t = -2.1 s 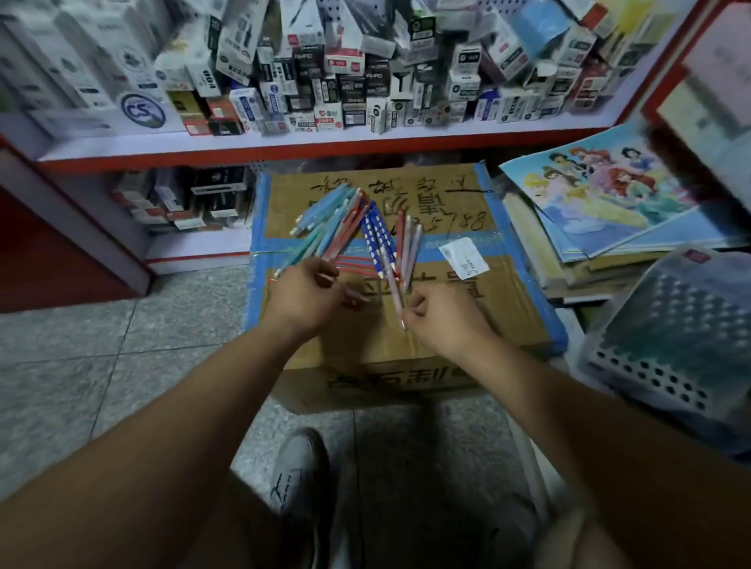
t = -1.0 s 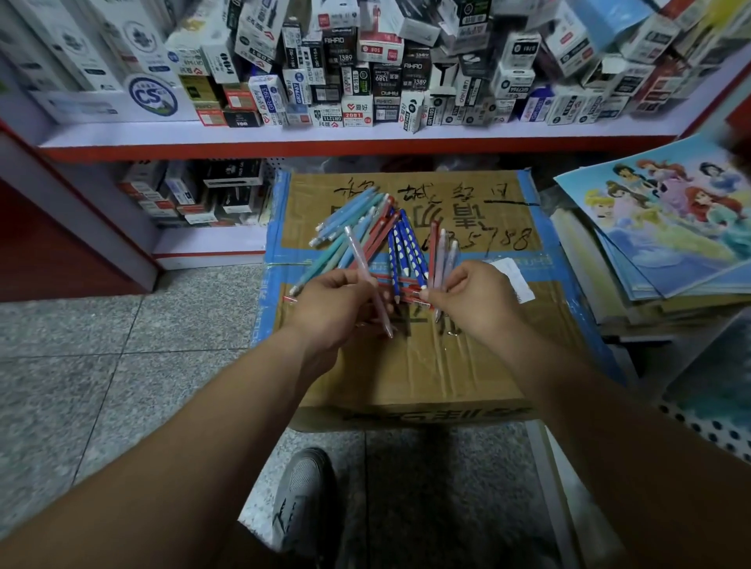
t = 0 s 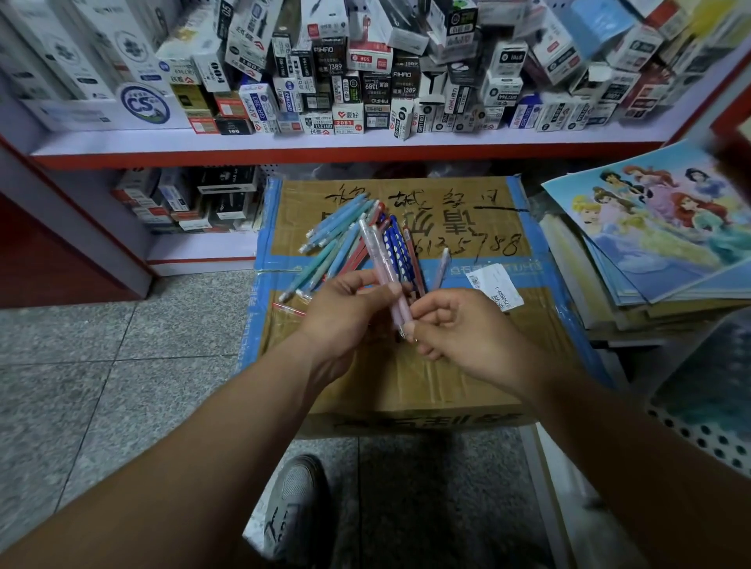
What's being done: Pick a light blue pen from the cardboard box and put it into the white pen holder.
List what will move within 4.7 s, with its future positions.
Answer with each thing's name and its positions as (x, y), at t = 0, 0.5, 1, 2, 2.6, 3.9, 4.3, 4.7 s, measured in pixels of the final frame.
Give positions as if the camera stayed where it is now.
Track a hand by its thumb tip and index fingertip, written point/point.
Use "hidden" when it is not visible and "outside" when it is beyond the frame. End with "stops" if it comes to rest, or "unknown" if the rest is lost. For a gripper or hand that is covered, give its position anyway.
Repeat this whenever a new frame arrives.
pink pen: (378, 272) (361, 292) (368, 288) (327, 282) (238, 273) (269, 272) (255, 269) (257, 268)
pink pen: (390, 275) (372, 296) (380, 294) (337, 281) (253, 273) (286, 273) (271, 271) (273, 270)
pink pen: (441, 269) (438, 276) (434, 283) (346, 281) (266, 272) (299, 274) (284, 271) (286, 271)
light blue pen: (336, 216) (336, 216) (336, 216) (336, 216) (318, 225) (295, 269) (281, 266) (282, 265)
left hand: (399, 289)/(403, 289) (375, 303)/(383, 298) (380, 301)/(391, 299) (350, 289)/(360, 289) (263, 278)/(274, 275) (304, 284)/(303, 269) (289, 278)/(289, 267) (292, 275)/(292, 264)
right hand: (404, 329)/(403, 323) (414, 308)/(435, 295) (436, 313)/(451, 308) (363, 321)/(364, 317) (324, 233)/(319, 218) (271, 240)/(285, 240) (319, 218)/(315, 206) (324, 230)/(319, 225)

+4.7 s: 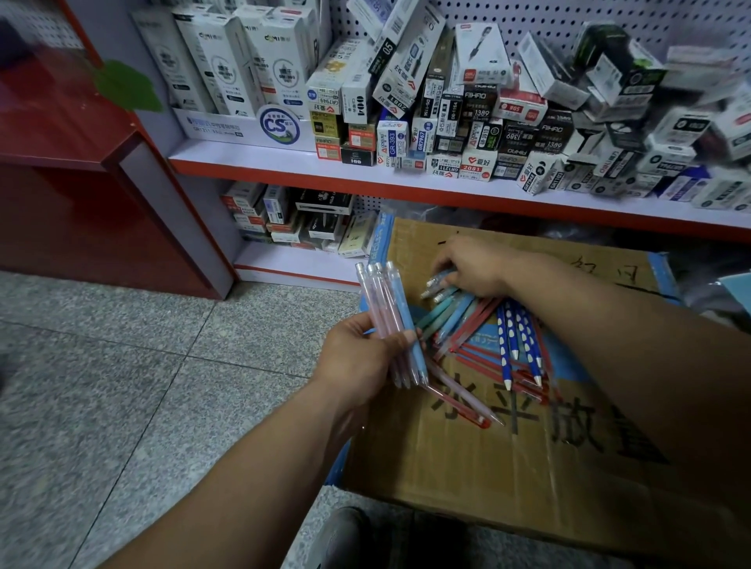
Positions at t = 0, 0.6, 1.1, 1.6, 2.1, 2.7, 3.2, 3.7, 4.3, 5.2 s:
pink pen: (375, 319) (411, 312) (729, 447) outside outside outside outside outside outside outside
pink pen: (384, 319) (420, 312) (749, 456) outside outside outside outside outside outside outside
pink pen: (392, 319) (430, 314) outside outside outside outside outside outside outside outside
light blue pen: (406, 323) (445, 321) outside outside outside outside outside outside outside outside
light blue pen: (440, 280) (500, 257) outside hidden outside outside outside stops
left hand: (414, 336)/(412, 321) (450, 339)/(446, 323) outside outside outside outside outside outside outside outside
right hand: (439, 281)/(431, 273) (484, 263)/(478, 248) outside unknown

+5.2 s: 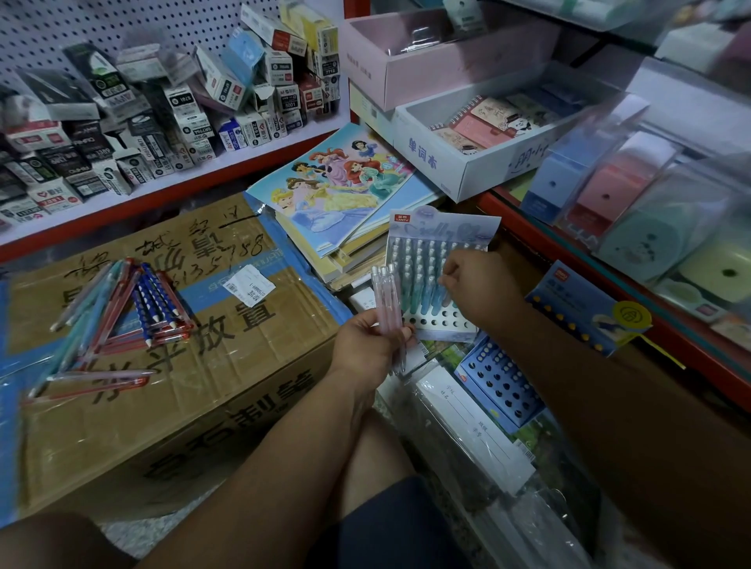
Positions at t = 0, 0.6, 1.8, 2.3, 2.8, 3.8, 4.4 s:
pink pen: (380, 303) (413, 309) (403, 302) (421, 302) (409, 294) (430, 296) (479, 293)
pink pen: (387, 302) (421, 309) (416, 302) (435, 299) (472, 287) hidden (466, 295)
pink pen: (394, 300) (430, 305) (452, 294) stops
left hand: (406, 332)/(407, 319) (433, 342)/(437, 328) (421, 331)/(417, 318) (434, 330)/(435, 320) (420, 324)/(408, 318) (431, 328)/(427, 325) (414, 328)/(386, 279)
right hand: (443, 273)/(448, 276) (428, 280)/(431, 270) (449, 275)/(458, 277) (437, 278)/(443, 269) (481, 267)/(483, 264) (450, 275)/(451, 262) (488, 270)/(490, 262)

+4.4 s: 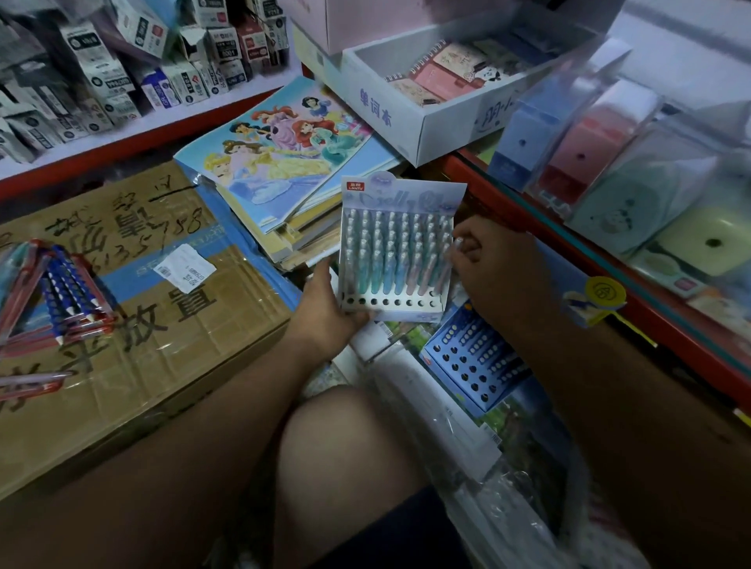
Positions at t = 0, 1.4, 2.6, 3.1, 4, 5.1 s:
pink pen: (29, 378) (29, 378) (7, 373) outside outside outside
left hand: (372, 311)/(341, 257) (210, 301)/(213, 304) outside outside outside outside
right hand: (450, 244)/(454, 235) (255, 309)/(249, 303) (42, 371)/(40, 366) (3, 342)/(5, 345) outside outside

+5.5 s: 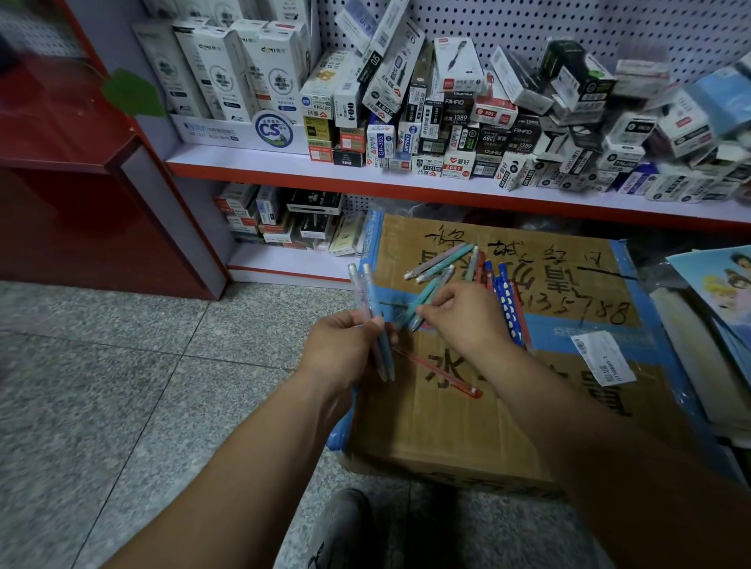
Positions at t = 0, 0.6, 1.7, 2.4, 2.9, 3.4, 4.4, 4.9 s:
pink pen: (363, 307) (372, 312) (348, 318) (346, 309) (397, 319) (398, 324) (399, 318) (579, 345)
light blue pen: (379, 323) (386, 321) (357, 318) (356, 311) (411, 322) (415, 327) (415, 321) (634, 366)
pale green pen: (433, 294) (442, 289) (366, 318) (366, 312) (419, 322) (422, 329) (422, 323) (623, 362)
teal pen: (420, 300) (420, 300) (420, 300) (406, 293) (427, 335) (428, 336) (430, 329) (623, 373)
pale green pen: (472, 265) (472, 265) (472, 265) (472, 265) (472, 265) (472, 265) (498, 258) outside
left hand: (375, 322)/(388, 330) (382, 322)/(394, 327) (377, 327)/(376, 322) (376, 319)/(376, 314) (421, 336)/(428, 329) (431, 348)/(426, 332) (430, 340)/(426, 324) (623, 392)/(619, 366)
right hand: (417, 305)/(429, 309) (422, 314)/(438, 297) (389, 338)/(386, 328) (415, 294)/(412, 286) (427, 320)/(425, 324) (437, 313)/(440, 312) (490, 285)/(493, 278) (715, 425)/(717, 428)

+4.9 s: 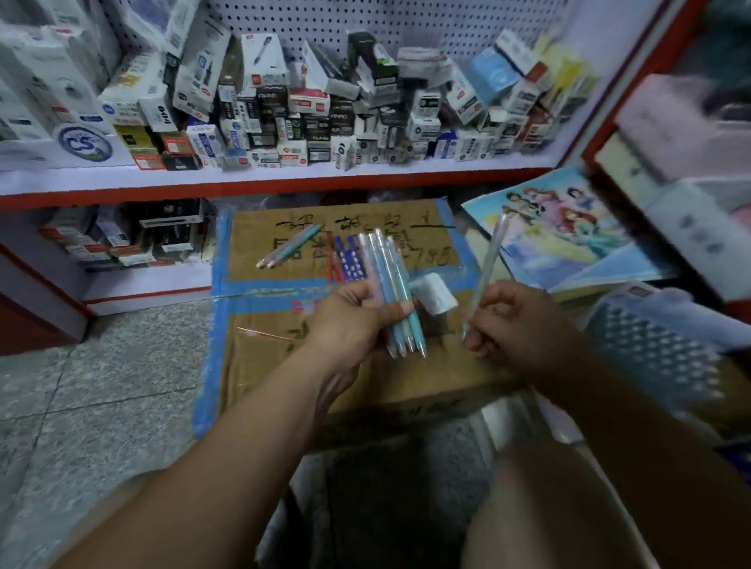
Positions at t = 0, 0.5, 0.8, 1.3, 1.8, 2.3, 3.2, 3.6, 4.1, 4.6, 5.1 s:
pink pen: (374, 285) (688, 390) (696, 423) (591, 376) (558, 368) (558, 370) (573, 380) (568, 378) (611, 394) (577, 376) (576, 378)
light blue pen: (386, 287) (704, 399) (708, 429) (600, 380) (568, 372) (566, 373) (582, 383) (578, 382) (624, 402) (594, 380) (592, 381)
pale green pen: (395, 289) (716, 408) (718, 435) (608, 385) (576, 376) (574, 376) (590, 386) (586, 383) (644, 404) (653, 382) (619, 389)
teal pen: (408, 298) (735, 429) (732, 458) (620, 402) (586, 389) (583, 385) (628, 378) (600, 382) (607, 382) (616, 382) (616, 382)
pale green pen: (486, 273) outside outside outside (630, 372) (599, 377) (604, 373) stops
left hand: (407, 311)/(407, 294) (730, 452)/(726, 437) (731, 475)/(734, 466) (628, 414)/(624, 409) (597, 403)/(594, 392) (595, 405)/(593, 395) (609, 418)/(612, 408) (604, 413)/(609, 406) (639, 447)/(631, 427) (606, 414)/(604, 417) (607, 416)/(587, 420)
right hand: (470, 317)/(470, 319) outside outside outside (628, 365)/(633, 375) (589, 362)/(608, 383) (652, 363)/(651, 363) (619, 373)/(617, 371) (661, 384)/(652, 379) (673, 370)/(675, 384) (632, 380)/(638, 379)

